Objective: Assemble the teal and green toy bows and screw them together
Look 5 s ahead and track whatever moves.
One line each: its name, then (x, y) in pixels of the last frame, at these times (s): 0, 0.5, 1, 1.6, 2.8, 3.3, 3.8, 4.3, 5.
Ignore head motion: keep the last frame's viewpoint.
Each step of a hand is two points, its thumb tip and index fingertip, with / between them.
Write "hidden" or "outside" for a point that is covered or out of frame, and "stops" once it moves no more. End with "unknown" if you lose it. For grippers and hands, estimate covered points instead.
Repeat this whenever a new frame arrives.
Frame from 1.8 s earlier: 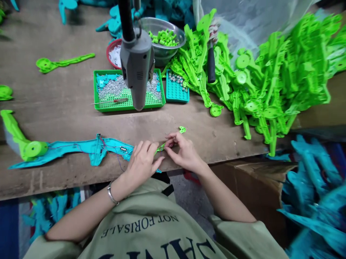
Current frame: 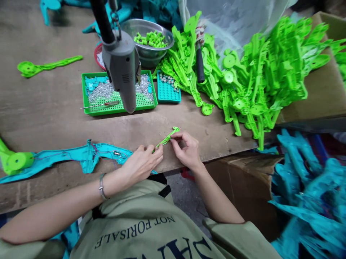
green bow limb half with open channel: (163, 142) (163, 142) (164, 142) (164, 142) (156, 149) (156, 147) stops
thin red and blue wire: hidden hidden hidden hidden (118, 170) (101, 170) stops
left hand: (152, 160)/(159, 157) (152, 159)/(159, 156) (152, 160)/(159, 156) (152, 159)/(159, 157) (156, 162)/(153, 162) (147, 163)/(147, 157) (141, 153)/(140, 158) (141, 153)/(140, 157) (141, 156)/(141, 161)
right hand: (172, 139)/(170, 140) (171, 138)/(168, 139) (171, 137)/(170, 138) (172, 142)/(165, 140) (156, 144)/(150, 139) (153, 147)/(149, 144) (152, 147)/(150, 144) (153, 148)/(149, 144) (152, 148)/(144, 151)

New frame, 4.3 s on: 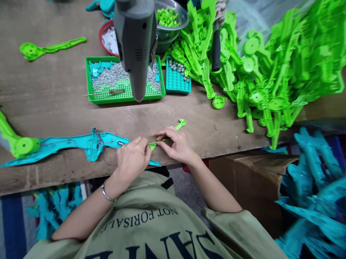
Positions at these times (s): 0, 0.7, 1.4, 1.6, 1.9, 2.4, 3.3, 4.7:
thin red and blue wire: (105, 158) (106, 160) (144, 147) (143, 147) (143, 145) (136, 141) stops
left hand: (145, 145)/(145, 149) (146, 148)/(145, 153) (136, 145)/(135, 150) (134, 143)/(134, 149) (133, 144)/(134, 149) (128, 145)/(131, 150) (125, 144)/(128, 149) (121, 153)/(134, 146)
right hand: (159, 140)/(155, 136) (157, 141)/(149, 143) (159, 142)/(145, 148) (158, 142)/(145, 148) (157, 142)/(145, 145) (151, 147)/(140, 147) (145, 147)/(140, 147) (231, 67)/(224, 64)

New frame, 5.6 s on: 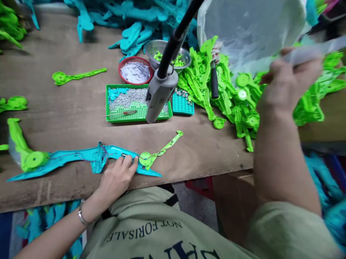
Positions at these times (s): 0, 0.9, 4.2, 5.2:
green bow limb cover: hidden hidden (333, 72) (181, 170)
translucent plastic blade insert: (314, 50) (168, 153) stops
left hand: (129, 164)/(136, 158) (130, 164)/(136, 158) (126, 166)/(137, 158) (149, 185)/(146, 162)
right hand: (254, 63)/(244, 63) (162, 157)/(165, 154) (301, 90)/(307, 92) (173, 173)/(173, 170)

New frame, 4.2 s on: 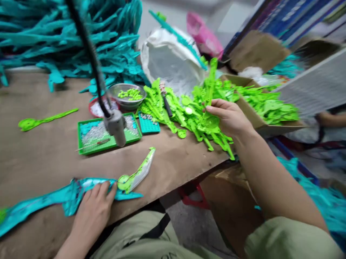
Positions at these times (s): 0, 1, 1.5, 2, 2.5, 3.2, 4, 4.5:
green bow limb cover: (210, 97) (151, 179) (143, 175) (141, 167) (141, 167) (142, 165) stops
left hand: (103, 194)/(115, 183) (125, 204)/(120, 182) (130, 191)/(130, 178) (136, 179)/(135, 168) (136, 177)/(135, 166) (136, 182)/(135, 164) (137, 183)/(135, 165) (139, 185)/(134, 165)
right hand: (202, 107)/(207, 107) (144, 185)/(145, 183) (153, 156)/(156, 153) (149, 147)/(150, 147) (147, 148)/(150, 146) (146, 149)/(151, 148) (149, 147)/(152, 149) (136, 168)/(140, 165)

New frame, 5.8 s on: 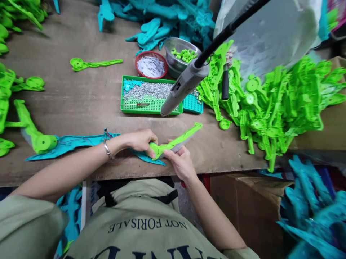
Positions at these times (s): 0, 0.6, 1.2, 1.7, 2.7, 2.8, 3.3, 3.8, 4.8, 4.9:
green bow limb cover: (174, 142) (177, 138) (169, 142) (169, 142) (165, 141) (163, 142) (163, 138) stops
translucent plastic blade insert: (180, 146) (181, 141) (175, 144) (171, 148) (170, 145) (167, 146) (167, 141) stops
grey hanging electric screwdriver: (184, 88) (184, 88) (184, 88) (184, 88) (184, 88) (184, 88) (189, 82) (204, 73) (176, 67) (174, 66)
teal bow body with attached green limb: (103, 142) (106, 140) (100, 137) (101, 137) (103, 135) stops
left hand: (155, 158)/(153, 150) (155, 148)/(157, 145) (150, 151)/(151, 148) (149, 150)/(152, 147) (164, 145)/(161, 143) (155, 137)/(156, 134) (145, 168)/(152, 164) (150, 153)/(152, 142) (150, 149)/(149, 139) (150, 149)/(149, 139)
right hand: (161, 151)/(166, 144) (150, 154)/(157, 147) (164, 143)/(165, 141) (174, 138)/(172, 135) (184, 121)/(183, 124) (182, 121)/(182, 123) (161, 105)/(176, 89) (172, 74)/(176, 71) (154, 71)/(156, 68) (153, 71)/(156, 71)

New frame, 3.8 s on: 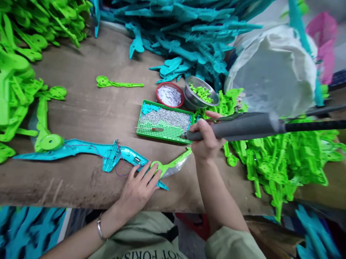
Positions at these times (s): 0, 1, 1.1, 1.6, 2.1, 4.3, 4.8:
grey hanging electric screwdriver: (235, 127) (202, 109) (200, 108) (224, 169) hidden hidden (210, 121)
left hand: (156, 182)/(161, 171) (159, 181)/(159, 168) (159, 181)/(159, 168) (152, 176)/(156, 169) stops
right hand: (200, 118)/(202, 113) (177, 106)/(179, 102) (177, 106)/(178, 105) (183, 160)/(186, 154) unknown

